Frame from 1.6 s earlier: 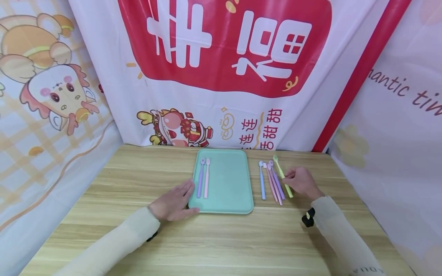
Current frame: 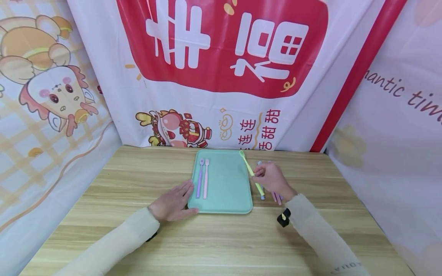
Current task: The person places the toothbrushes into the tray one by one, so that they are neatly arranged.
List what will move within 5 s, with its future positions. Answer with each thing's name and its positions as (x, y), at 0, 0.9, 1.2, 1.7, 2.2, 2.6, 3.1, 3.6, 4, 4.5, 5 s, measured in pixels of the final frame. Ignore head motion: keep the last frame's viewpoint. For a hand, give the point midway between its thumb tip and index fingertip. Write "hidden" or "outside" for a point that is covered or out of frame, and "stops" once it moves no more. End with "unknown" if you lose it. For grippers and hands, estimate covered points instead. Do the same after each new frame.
yellow-green toothbrush: (252, 174) (227, 176) (222, 175) (217, 176) (214, 179) stops
right hand: (249, 175) (224, 178) (219, 177) (214, 177) (211, 180) (209, 180) (207, 181) (207, 182) (207, 182) (207, 182) (212, 179)

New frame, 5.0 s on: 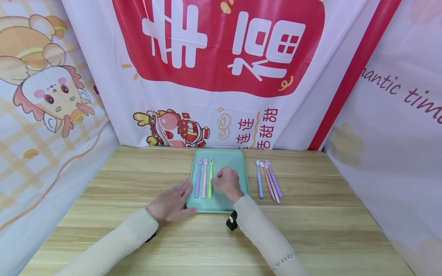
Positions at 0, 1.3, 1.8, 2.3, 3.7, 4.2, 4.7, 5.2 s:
purple toothbrush: (275, 179) (275, 179) (275, 179) (275, 179) (274, 178) (276, 176) (275, 173) (271, 171)
right hand: (211, 179) (257, 169) (266, 170) (270, 172) (270, 179) (272, 175) (273, 174) (268, 173)

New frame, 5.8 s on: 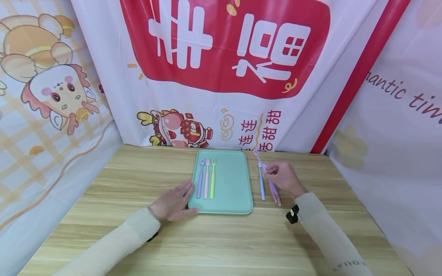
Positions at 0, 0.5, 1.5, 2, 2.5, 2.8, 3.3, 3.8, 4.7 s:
purple toothbrush: (266, 172) (257, 172) (235, 173) (227, 173) (224, 176) (223, 177) (220, 179) stops
right hand: (263, 173) (254, 174) (232, 174) (223, 174) (220, 176) (219, 177) (216, 178) stops

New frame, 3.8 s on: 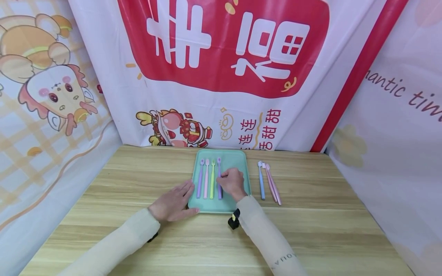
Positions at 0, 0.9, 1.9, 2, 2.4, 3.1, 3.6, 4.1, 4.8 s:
right hand: (215, 178) (214, 179) (215, 181) (215, 181) (217, 179) (232, 167) (253, 164) (258, 175) (258, 182)

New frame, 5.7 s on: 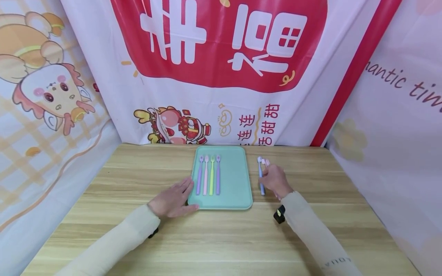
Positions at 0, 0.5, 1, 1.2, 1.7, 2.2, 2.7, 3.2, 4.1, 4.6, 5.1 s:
light blue toothbrush: (261, 176) (261, 175) (261, 175) (261, 175) (262, 173) (262, 170) (262, 170) (257, 170) (243, 170) (233, 169) (229, 169)
right hand: (257, 179) (257, 180) (257, 180) (256, 180) (259, 177) (258, 175) (257, 173) (255, 173) (241, 174) (231, 172) (226, 172)

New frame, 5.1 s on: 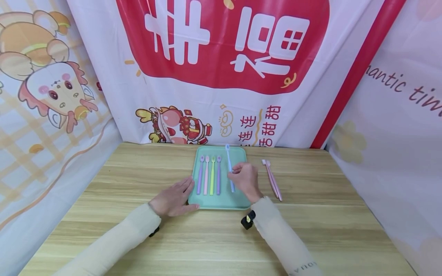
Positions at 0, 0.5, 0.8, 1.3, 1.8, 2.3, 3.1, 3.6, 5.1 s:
right hand: (227, 172) (225, 173) (223, 176) (221, 178) (220, 178) (220, 179) (221, 179) (225, 175) (261, 165)

